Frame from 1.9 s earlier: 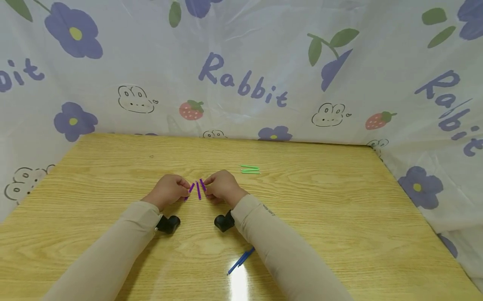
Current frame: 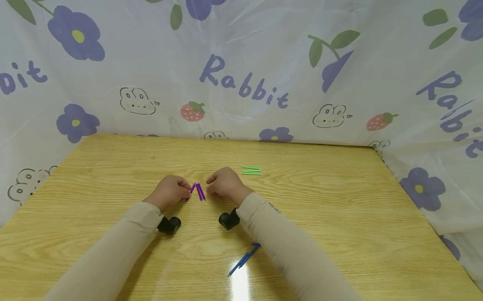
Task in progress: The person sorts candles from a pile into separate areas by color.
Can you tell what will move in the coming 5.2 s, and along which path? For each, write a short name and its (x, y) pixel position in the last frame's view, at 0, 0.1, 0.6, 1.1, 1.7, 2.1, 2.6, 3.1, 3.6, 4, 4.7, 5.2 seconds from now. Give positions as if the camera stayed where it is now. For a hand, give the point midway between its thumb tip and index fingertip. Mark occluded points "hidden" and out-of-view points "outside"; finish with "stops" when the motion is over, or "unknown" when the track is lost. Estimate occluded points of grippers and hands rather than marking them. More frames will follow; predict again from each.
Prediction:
left hand: (186, 192) (186, 192) (186, 192) (184, 192) (197, 197) (208, 208) (221, 227) (232, 244) (233, 256) (234, 262) (230, 262) (230, 262)
right hand: (201, 188) (203, 186) (212, 182) (224, 188) (237, 200) (244, 210) (250, 221) (253, 230) (255, 237) (255, 239) (256, 242) (258, 244)

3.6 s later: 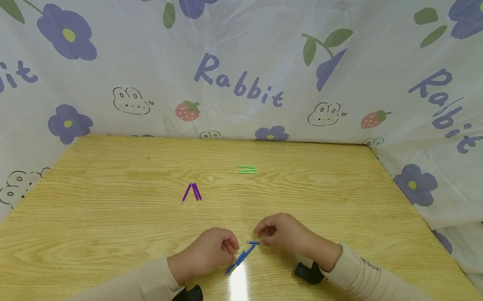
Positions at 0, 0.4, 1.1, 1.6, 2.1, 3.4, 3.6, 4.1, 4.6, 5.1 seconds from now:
blue candle: (256, 242) (256, 242) (258, 243) (258, 243) (260, 244) (277, 208) (281, 201) (288, 190) (294, 186) (296, 186)
right hand: (251, 236) (252, 238) (253, 240) (254, 243) (255, 243) (268, 205) (272, 198) (280, 187) (285, 183) (288, 183)

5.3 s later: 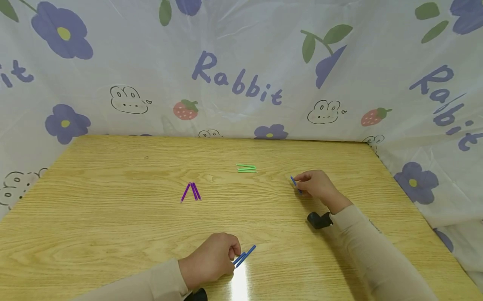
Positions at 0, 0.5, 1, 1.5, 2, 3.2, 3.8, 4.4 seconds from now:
blue candle: (238, 260) (238, 260) (237, 259) (237, 251) (239, 242) (248, 222) (261, 201) (271, 186)
left hand: (226, 262) (227, 262) (227, 262) (226, 252) (228, 244) (239, 223) (253, 203) (263, 187)

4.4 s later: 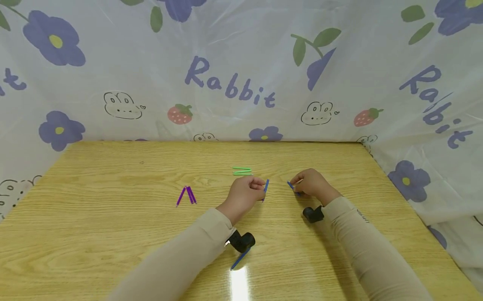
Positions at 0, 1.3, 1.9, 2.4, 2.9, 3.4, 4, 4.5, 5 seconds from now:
blue candle: (266, 188) (280, 186) (284, 190) stops
left hand: (258, 189) (272, 185) (277, 186) (277, 186) (279, 187) (280, 188) (280, 189) (276, 176) (264, 168)

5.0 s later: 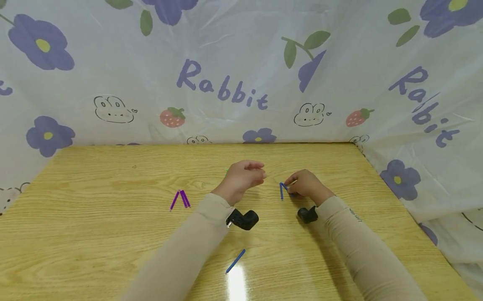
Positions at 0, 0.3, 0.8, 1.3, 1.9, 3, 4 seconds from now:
left hand: (258, 169) (251, 174) (242, 188) (235, 203) (233, 227) (229, 258) (224, 263)

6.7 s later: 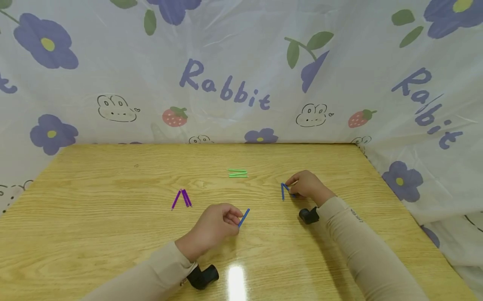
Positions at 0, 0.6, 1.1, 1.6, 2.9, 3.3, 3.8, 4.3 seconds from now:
blue candle: (244, 218) (247, 205) (252, 197) (257, 188) (270, 188) (272, 189) stops
left hand: (233, 223) (239, 210) (244, 201) (249, 192) (262, 190) (264, 191) stops

